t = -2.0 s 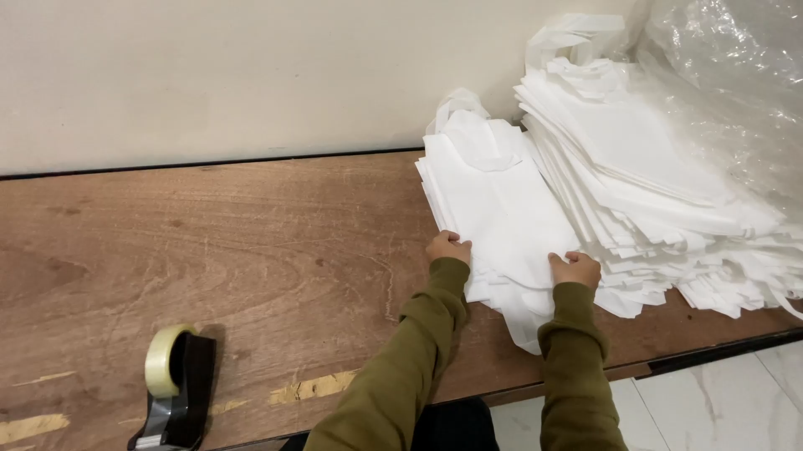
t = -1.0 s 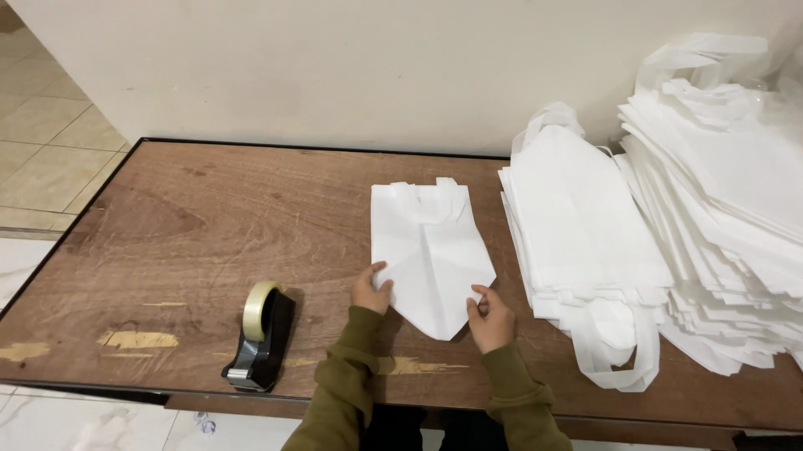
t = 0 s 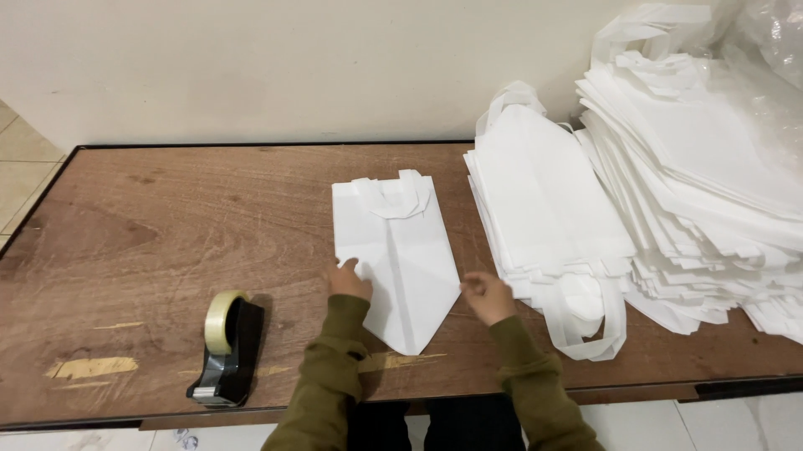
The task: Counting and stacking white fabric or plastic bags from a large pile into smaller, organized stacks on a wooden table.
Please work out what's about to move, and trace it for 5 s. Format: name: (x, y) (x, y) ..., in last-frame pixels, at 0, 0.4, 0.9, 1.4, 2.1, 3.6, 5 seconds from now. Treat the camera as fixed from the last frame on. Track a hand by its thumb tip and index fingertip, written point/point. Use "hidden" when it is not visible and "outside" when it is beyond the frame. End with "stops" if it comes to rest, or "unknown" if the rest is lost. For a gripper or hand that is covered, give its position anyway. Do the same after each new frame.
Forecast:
white fabric bag: (547, 192) (547, 192) (551, 193) (553, 195) (538, 234) (403, 268) (408, 310)
white fabric bag: hidden hidden hidden hidden (560, 174) (560, 174) (479, 205)
left hand: (365, 279)/(353, 263) (507, 222)/(489, 219) (512, 245)/(493, 232) (494, 232)/(517, 209) (458, 319)/(457, 234) (347, 229)/(338, 221) (377, 171)/(368, 155)
right hand: (464, 286)/(468, 278) (619, 246)/(635, 243) (609, 248)/(639, 257) (628, 253)/(635, 237) (641, 241)/(663, 230) (453, 230)/(464, 225) (570, 196)/(570, 170)

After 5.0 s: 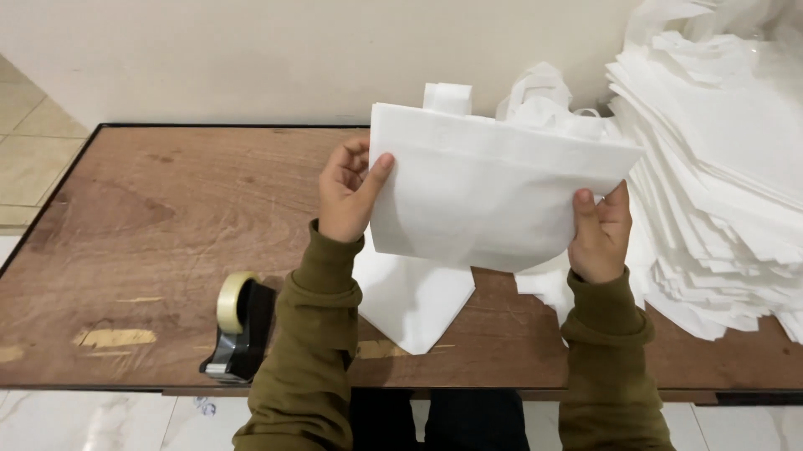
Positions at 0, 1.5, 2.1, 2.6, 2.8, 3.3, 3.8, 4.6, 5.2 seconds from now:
white fabric bag: (489, 194) (399, 244) (401, 256) (405, 257) (404, 255) (406, 251) (392, 222) stops
white fabric bag: hidden (562, 192) (562, 192) (562, 192) (562, 192) (562, 192) (567, 194) (577, 230) (516, 256)
left hand: (386, 155)/(379, 139) (352, 218)/(350, 202) (355, 227)/(351, 212) (353, 233)/(346, 229) (350, 235)/(346, 234) (366, 205)/(359, 191) (515, 261)/(533, 258) (523, 292)/(537, 214) (428, 342)/(428, 241)
right hand: (591, 187)/(593, 158) (449, 209)/(463, 191) (447, 219)/(464, 201) (457, 232)/(463, 229) (459, 232)/(469, 218) (513, 218)/(515, 210) (639, 273)/(641, 255) (678, 234)/(678, 234) (615, 166)/(609, 178)

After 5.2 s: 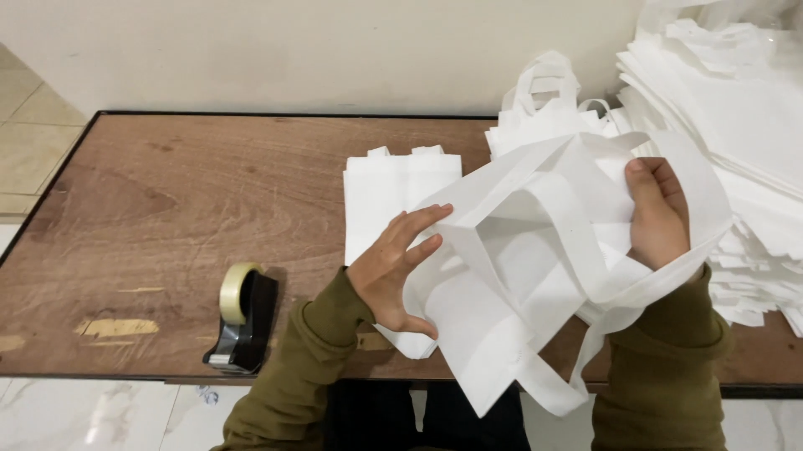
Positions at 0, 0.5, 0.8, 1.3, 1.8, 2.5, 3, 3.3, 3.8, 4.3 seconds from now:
white fabric bag: (533, 257) (480, 206) (425, 165) (407, 248) (406, 249) (409, 249) (403, 231) stops
white fabric bag: (552, 125) (552, 125) (552, 125) (552, 125) (552, 125) (552, 125) (552, 125) (585, 198) (594, 208) (465, 173)
left hand: (440, 343)/(444, 240) (393, 245)/(394, 241) (328, 178)/(340, 175) (358, 216)/(337, 198) (364, 230)/(350, 219) (373, 246)/(354, 232) (493, 261)/(518, 246) (512, 270)/(528, 264) (484, 189)/(495, 187) (385, 216)/(391, 194)
right hand: (635, 164)/(628, 177) (545, 152)/(543, 132) (509, 172)/(495, 126) (446, 213)/(468, 207) (445, 228)/(469, 223) (455, 236)/(472, 225) (638, 254)/(651, 252) (635, 273)/(656, 273) (619, 267)/(647, 244) (554, 182)/(561, 165)

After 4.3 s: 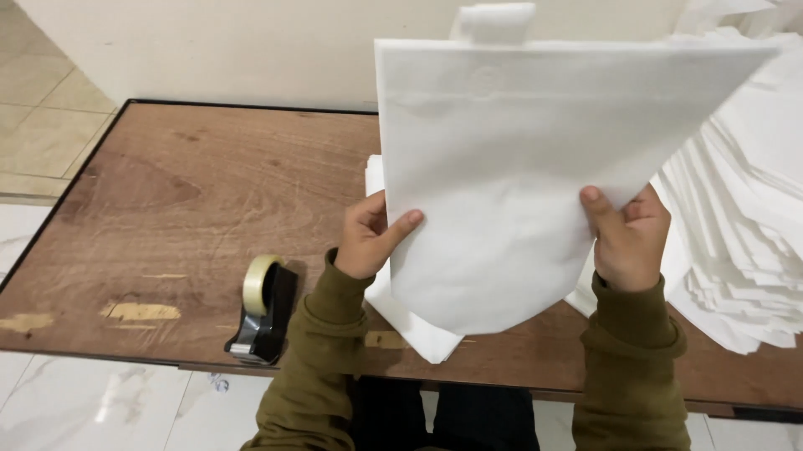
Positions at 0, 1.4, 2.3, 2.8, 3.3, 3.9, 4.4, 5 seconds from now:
white fabric bag: (514, 175) (430, 249) (430, 246) (422, 235) (422, 235) (422, 235) (422, 235) hidden
white fabric bag: (611, 206) (611, 206) (611, 206) (611, 206) (623, 210) (588, 190) (436, 221) (425, 247)
left hand: (416, 215)/(422, 193) (382, 234)/(366, 225) (378, 221)/(364, 207) (570, 231)/(533, 223) (553, 245)/(535, 227) (501, 215)/(492, 193) (375, 228)/(367, 225) (380, 246)/(365, 248)
right hand: (591, 188)/(597, 170) (474, 238)/(490, 227) (507, 231)/(520, 219) (653, 257)/(676, 248) (635, 266)/(684, 254) (632, 221)/(630, 217) (493, 237)/(497, 239) (480, 254)/(502, 250)

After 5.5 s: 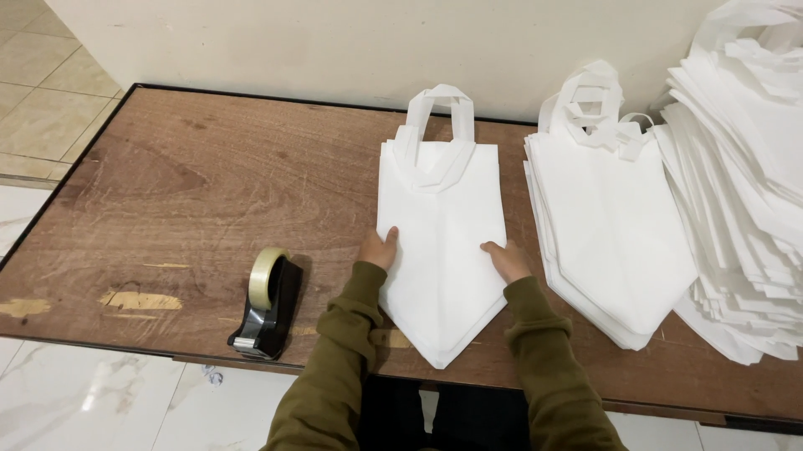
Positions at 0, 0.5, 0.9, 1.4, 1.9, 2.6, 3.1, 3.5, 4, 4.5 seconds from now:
white fabric bag: (440, 244) (446, 241) (445, 240) (443, 239) (436, 229) (436, 229) (436, 229) hidden hidden hidden
white fabric bag: (611, 228) (611, 228) (611, 228) (611, 228) (611, 228) (610, 218) (566, 197) (450, 225) (438, 240) (442, 243)
left hand: (397, 225)/(377, 229) (395, 231)/(377, 217) (397, 228)/(381, 214) (395, 233)/(376, 223) (508, 203)/(500, 205) (560, 247)/(545, 230) (501, 205)/(488, 184) (381, 226)/(376, 220) (381, 250)/(373, 245) (381, 246)/(375, 233)
right hand: (478, 245)/(505, 246) (488, 248)/(503, 228) (491, 243)/(506, 225) (489, 243)/(507, 227) (632, 250)/(645, 249) (654, 286)/(678, 286) (621, 242)/(623, 238) (502, 253)/(508, 250) (491, 263)/(500, 258) (497, 255)/(503, 241)

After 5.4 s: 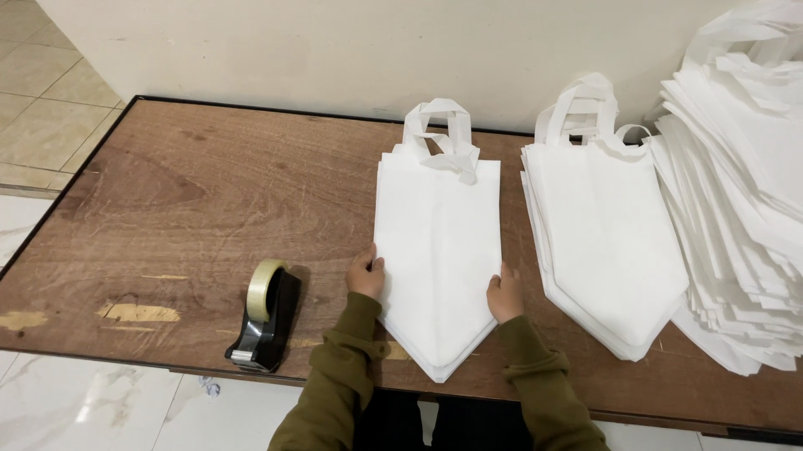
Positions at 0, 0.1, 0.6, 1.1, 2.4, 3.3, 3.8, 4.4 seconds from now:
white fabric bag: (606, 238) (606, 238) (606, 238) (614, 232) (615, 234) (629, 254) (519, 172) (436, 256)
left hand: (378, 259)/(371, 247) (379, 260)/(372, 247) (515, 226)/(519, 223) (569, 272)/(542, 243) (571, 245)/(542, 238) (576, 249)/(566, 217) (430, 190)/(416, 149) (384, 262)/(367, 245)
right hand: (495, 275)/(501, 262) (494, 275)/(501, 262) (627, 264)/(637, 260) (650, 294)/(675, 303) (672, 285)/(684, 284) (672, 287)/(682, 292) (588, 212)/(598, 198) (487, 281)/(498, 277)

